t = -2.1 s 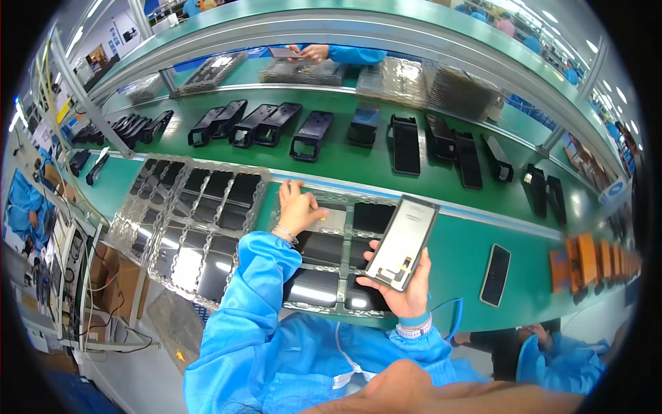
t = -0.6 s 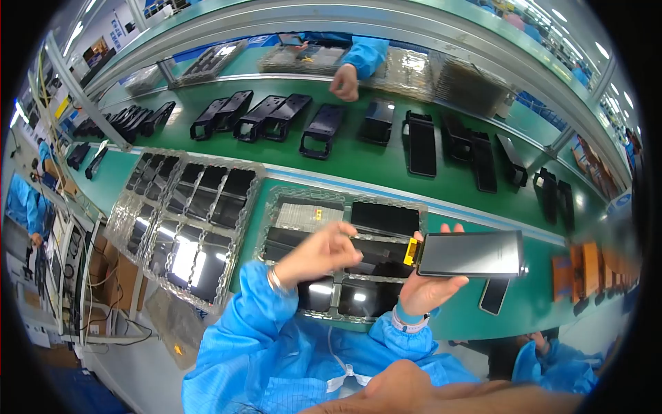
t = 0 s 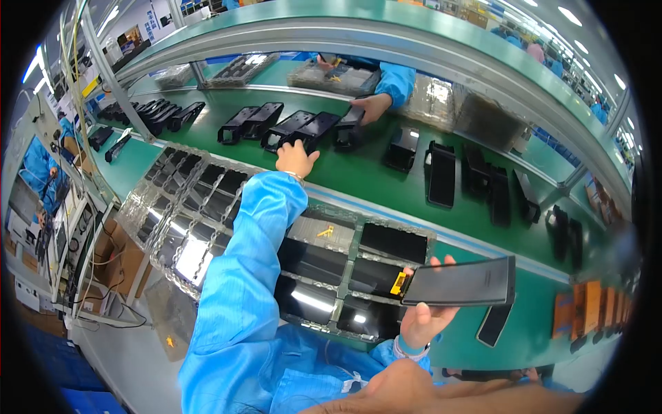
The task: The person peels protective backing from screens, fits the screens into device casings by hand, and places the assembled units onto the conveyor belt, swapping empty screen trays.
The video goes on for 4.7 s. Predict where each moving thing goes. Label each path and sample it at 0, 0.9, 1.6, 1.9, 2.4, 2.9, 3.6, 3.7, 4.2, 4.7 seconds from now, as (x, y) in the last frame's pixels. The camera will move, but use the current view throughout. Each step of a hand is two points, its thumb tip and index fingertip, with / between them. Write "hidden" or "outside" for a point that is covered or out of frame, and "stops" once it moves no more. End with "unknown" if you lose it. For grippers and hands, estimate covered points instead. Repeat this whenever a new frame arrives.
black display screen with flex cable: (458, 283) (456, 278) (436, 291) (431, 297) (416, 286) (364, 243) (364, 242) (363, 240) (366, 253) (386, 296)
dark purple device casing: (316, 129) (328, 206) (338, 219) (338, 218) (339, 217) (344, 219) (350, 216) (350, 217) (358, 228) (394, 242)
left hand: (320, 156)/(299, 146) (287, 152)/(320, 151) (289, 163)/(335, 152) (284, 163)/(329, 149) (283, 173)/(329, 151) (303, 188)/(346, 162) (331, 197)/(354, 178) (377, 229)/(348, 183) (374, 244)/(352, 198) (387, 290)/(390, 264)
right hand: (422, 302)/(464, 266) (428, 295)/(457, 264) (398, 292)/(448, 268) (387, 306)/(439, 271) (370, 298)/(411, 266) (360, 292)/(367, 263) (357, 290)/(365, 262) (357, 289)/(365, 263) (350, 298)/(381, 250) (414, 285)/(381, 261)

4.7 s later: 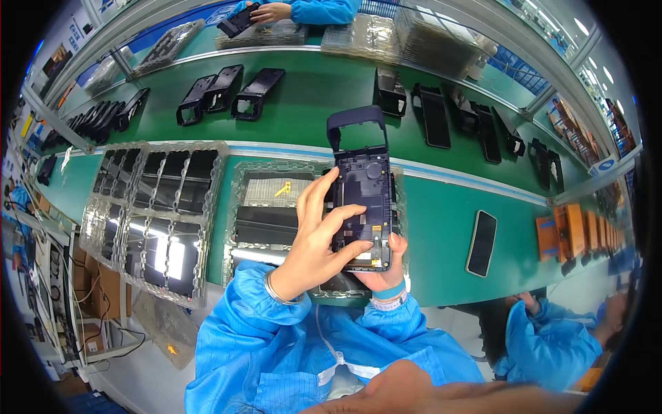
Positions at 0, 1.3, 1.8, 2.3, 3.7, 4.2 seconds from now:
black display screen with flex cable: (366, 254) (385, 107) stops
dark purple device casing: (362, 189) (385, 101) stops
black display screen with flex cable: hidden (363, 262) (366, 253) (335, 270) (374, 205) (449, 203)
left hand: (365, 243)/(362, 214) (359, 158)/(357, 150) (325, 210)/(330, 200) (312, 216)/(309, 218) (358, 262)/(359, 236) (317, 214)/(308, 219)
right hand: (394, 232)/(351, 211) (364, 288)/(371, 231) (410, 234)/(360, 225) (362, 258)/(318, 265) (389, 233)/(354, 214) (453, 231)/(436, 188)

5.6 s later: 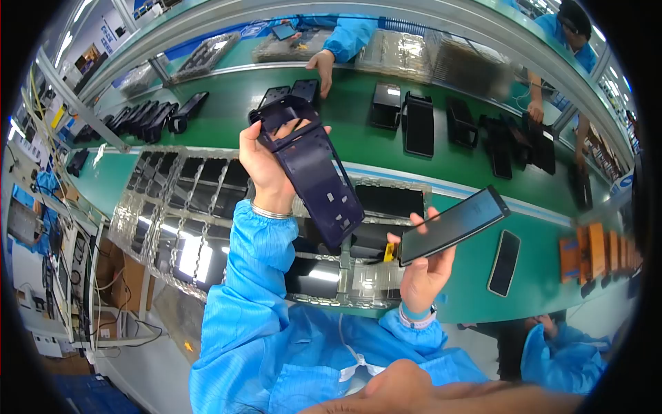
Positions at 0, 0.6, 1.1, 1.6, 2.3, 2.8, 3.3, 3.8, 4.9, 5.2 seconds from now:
black display screen with flex cable: (453, 226) (433, 241) (419, 254) (353, 214) (364, 205) (371, 217) (417, 246) (413, 189) (414, 126) (414, 126)
dark purple device casing: (312, 171) (329, 186) (333, 187) (338, 181) (352, 180) (360, 188) (418, 194) (415, 173) (413, 121) (413, 121)
black display screen with flex cable: (370, 240) hidden hidden hidden hidden hidden hidden hidden (406, 248) (381, 261)
left hand: (254, 122)/(295, 106) (271, 128)/(316, 109) (265, 137)/(311, 108) (286, 156)/(340, 121) (380, 191)/(346, 154) (375, 198)/(353, 156) (403, 251)/(402, 227) (374, 233)/(380, 222) (389, 211)/(401, 224) (359, 212)/(358, 212)
right hand: (419, 259)/(440, 216) (393, 257)/(449, 220) (371, 278)/(422, 231) (356, 263)/(371, 230) (363, 258)/(375, 226) (362, 263)/(387, 214) (442, 240)/(400, 208) (399, 238)/(399, 231) (386, 273)/(425, 217) (419, 249)/(377, 241)

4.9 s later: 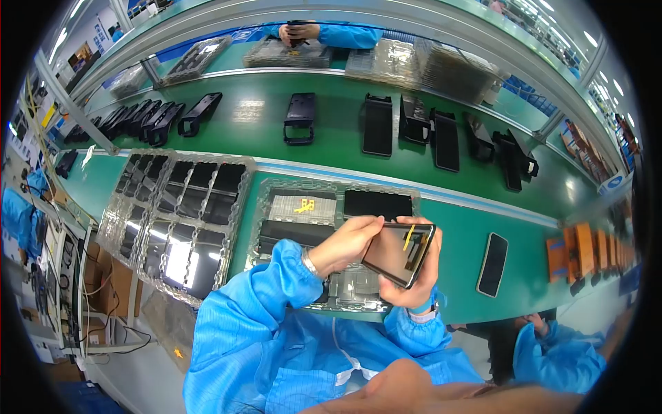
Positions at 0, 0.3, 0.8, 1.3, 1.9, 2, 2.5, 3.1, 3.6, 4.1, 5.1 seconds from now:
black display screen with flex cable: (397, 252) (373, 265) (364, 268) (371, 263) (396, 229) (396, 224) (398, 224) (448, 227) (456, 249) (456, 232) (443, 244)
dark purple device casing: (300, 117) (300, 117) (300, 117) (300, 117) (300, 117) (300, 117) (300, 117) (300, 117) (300, 117) (329, 146) (337, 195)
left hand: (380, 216)/(391, 228) (350, 216)/(350, 217) (344, 209)/(346, 207) (331, 212)/(331, 209) (379, 259)/(382, 242) (393, 275)/(397, 250) (381, 263)/(387, 258) (311, 207)/(295, 195) (352, 140)/(314, 123) (278, 111)/(292, 103) (281, 136)/(323, 124)
right hand: (379, 275)/(417, 221) (411, 251)/(369, 245) (390, 256)/(347, 261) (395, 245)/(353, 247) (406, 241)/(380, 239) (407, 244)/(382, 238) (411, 238)/(381, 234) (456, 248)/(439, 212) (428, 282)/(449, 226) (429, 270)/(444, 223) (399, 269)/(434, 228)

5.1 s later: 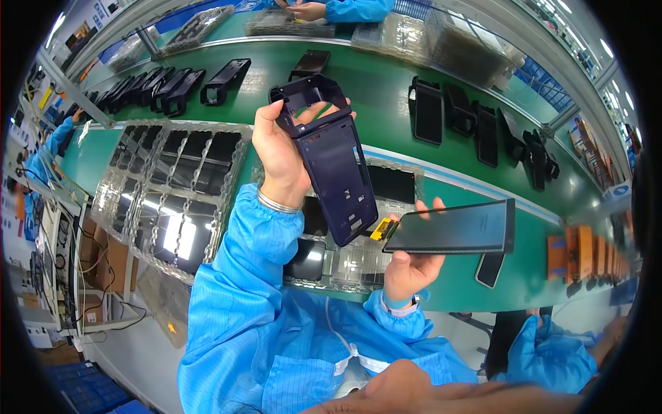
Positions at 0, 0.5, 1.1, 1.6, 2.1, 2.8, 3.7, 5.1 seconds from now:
black display screen with flex cable: (449, 229) (442, 215) (427, 231) (390, 200) (360, 197) (368, 191) (413, 229) (420, 94)
dark purple device casing: (331, 160) (325, 158) (323, 156) (325, 160) (334, 162) (353, 161) (419, 172) (418, 89)
left hand: (275, 99)/(323, 89) (270, 98)/(319, 87) (261, 110)/(312, 89) (275, 119)/(330, 93) (288, 130)/(341, 96) (373, 174)/(347, 131) (400, 234)/(397, 197) (370, 125)/(373, 125)
right hand: (399, 252)/(439, 210) (394, 239)/(434, 204) (368, 261)/(412, 220) (353, 249)/(386, 211) (354, 249)/(371, 217) (356, 243)/(378, 208) (438, 226)/(389, 195) (382, 197)/(374, 158)

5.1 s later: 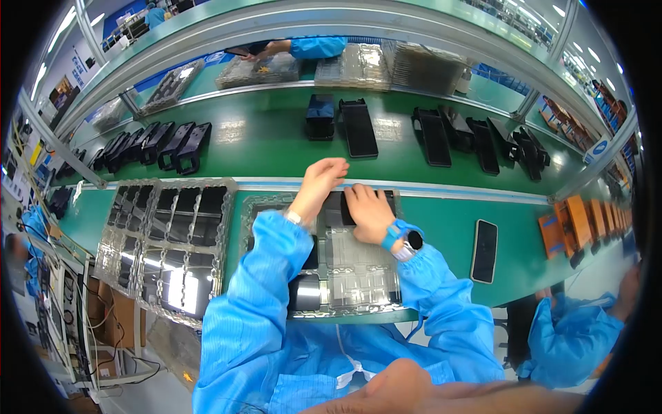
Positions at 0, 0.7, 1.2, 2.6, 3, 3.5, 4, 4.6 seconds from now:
black display screen with flex cable: (367, 207) (346, 272) (359, 266) (440, 217) (407, 217) (435, 230) (455, 252) (401, 252)
dark purple device casing: (193, 147) (193, 147) (193, 147) (193, 147) (193, 147) (208, 140) (220, 127) (203, 234)
left hand: (338, 161)/(341, 160) (323, 231)/(326, 229) (291, 207)/(290, 206) (329, 253)/(328, 246) (286, 216)/(268, 210) (219, 161)/(190, 164) (228, 121)/(198, 118) (233, 187)/(272, 160)
right hand: (362, 223)/(348, 189) (380, 276)/(338, 273) (388, 255)/(346, 256) (443, 238)/(435, 209) (411, 242)/(399, 217) (436, 264)/(424, 221) (442, 292)/(457, 219) (390, 288)/(396, 231)

